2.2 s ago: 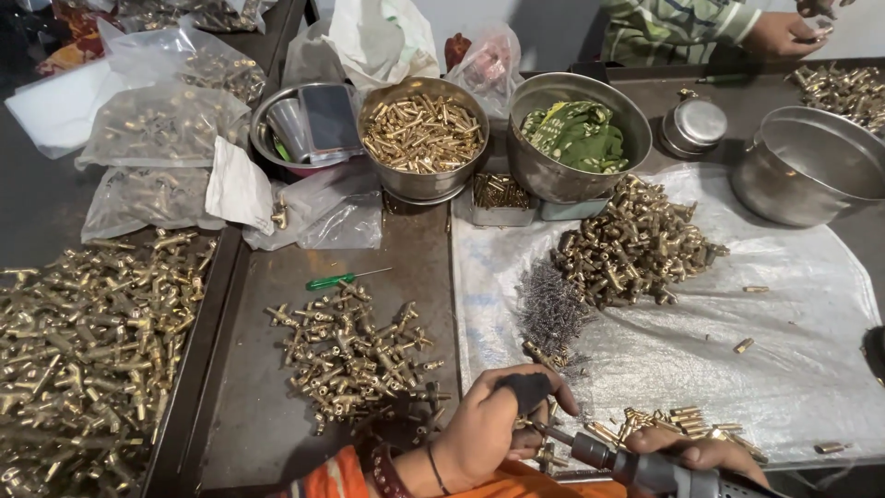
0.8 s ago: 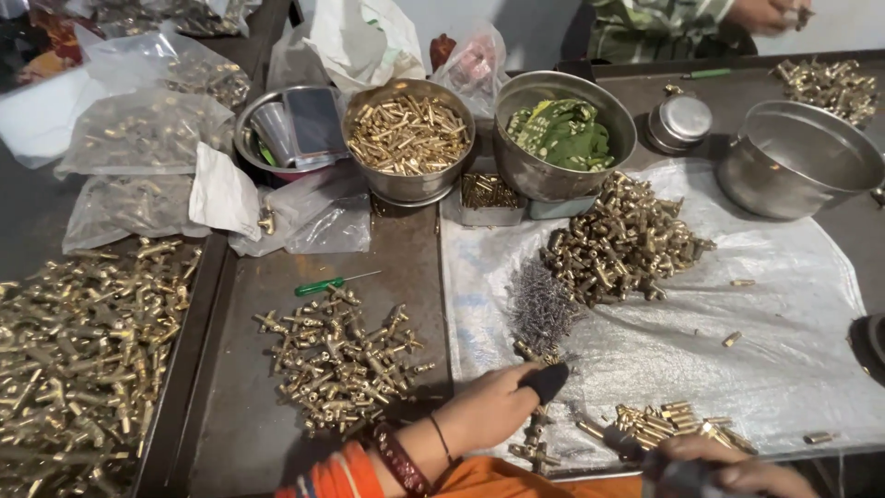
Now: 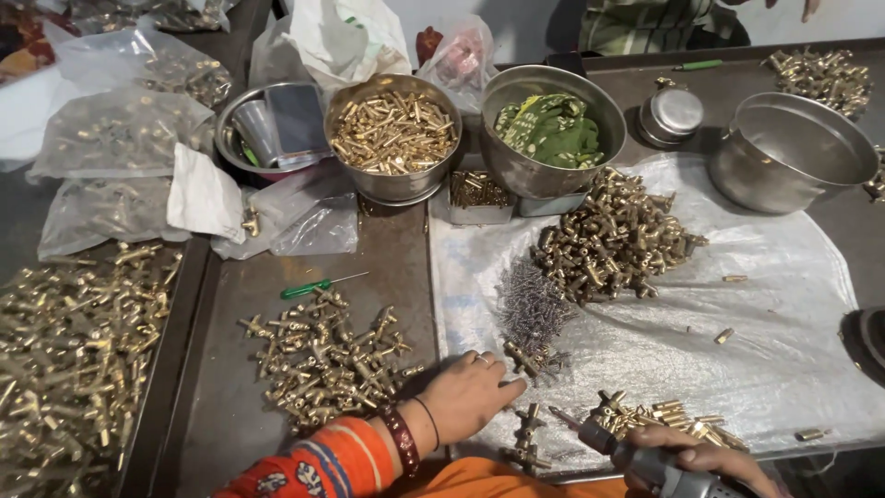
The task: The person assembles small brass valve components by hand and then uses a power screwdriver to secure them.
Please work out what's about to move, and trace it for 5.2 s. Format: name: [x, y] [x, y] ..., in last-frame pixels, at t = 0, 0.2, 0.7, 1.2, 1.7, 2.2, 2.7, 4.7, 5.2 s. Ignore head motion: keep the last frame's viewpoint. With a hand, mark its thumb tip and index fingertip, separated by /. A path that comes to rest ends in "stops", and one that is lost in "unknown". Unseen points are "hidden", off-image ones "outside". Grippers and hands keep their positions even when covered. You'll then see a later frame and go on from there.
gray power screwdriver: [661, 472] [655, 477] [626, 485] [639, 476] [643, 477] [693, 464] [669, 468] hidden hidden
small brass valve: hidden [492, 390] [518, 427] [516, 420] [520, 423] [528, 405] [552, 442] hidden hidden
small brass valve: [521, 357] [521, 357] [521, 357] [521, 357] [521, 357] [511, 353] [504, 350] [523, 430] [518, 437]
left hand: [493, 399]/[509, 388] [495, 406]/[503, 387] [519, 394]/[534, 426] [508, 372]/[536, 407] [509, 378]/[537, 396] [528, 372]/[539, 383] [505, 370]/[519, 350] [522, 394]/[543, 425] [529, 399]/[540, 432]
right hand: [721, 490]/[689, 456] [708, 497]/[682, 462] [685, 497]/[650, 469] [673, 468]/[634, 450] [682, 463]/[653, 448] [713, 479]/[701, 442] [712, 468]/[681, 439] unknown

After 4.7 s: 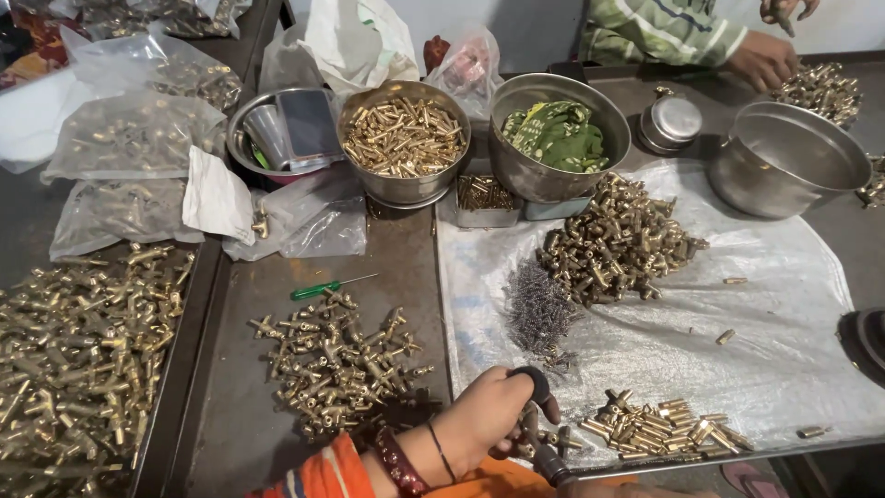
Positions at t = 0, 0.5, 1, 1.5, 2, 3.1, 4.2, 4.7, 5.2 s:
gray power screwdriver: hidden hidden hidden outside outside outside hidden hidden [583, 490]
small brass valve: hidden hidden hidden hidden hidden [539, 419] [544, 416] [541, 439] [538, 434]
left hand: [529, 388]/[550, 418] [536, 392]/[547, 424] [538, 381]/[548, 415] [556, 437]/[557, 434] [558, 390]/[568, 400] [537, 439]/[545, 423] [552, 379]/[569, 413] [557, 403]/[567, 436] [555, 401]/[569, 434]

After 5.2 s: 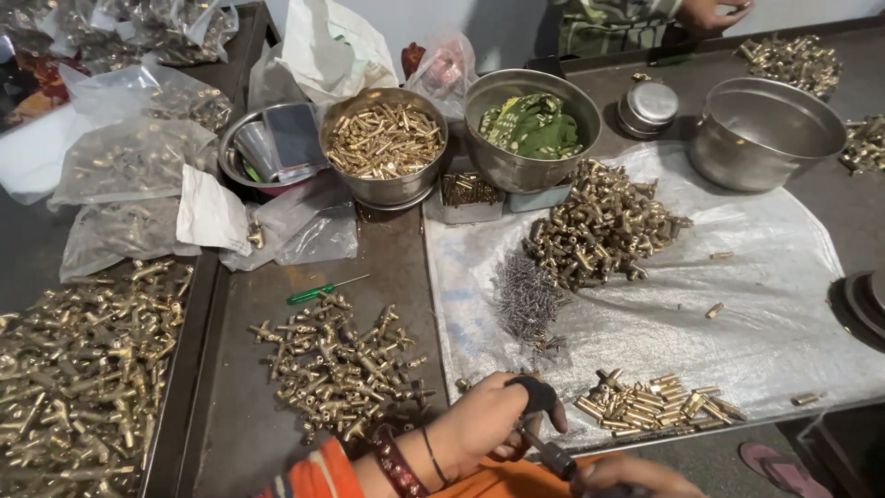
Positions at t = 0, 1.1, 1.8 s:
gray power screwdriver: [584, 479] [697, 383] [697, 383]
left hand: [540, 392]/[555, 424] [455, 424]/[467, 401] [489, 439]/[505, 420]
right hand: [613, 493]/[604, 474] [601, 415]/[588, 389] [575, 459]/[563, 420]

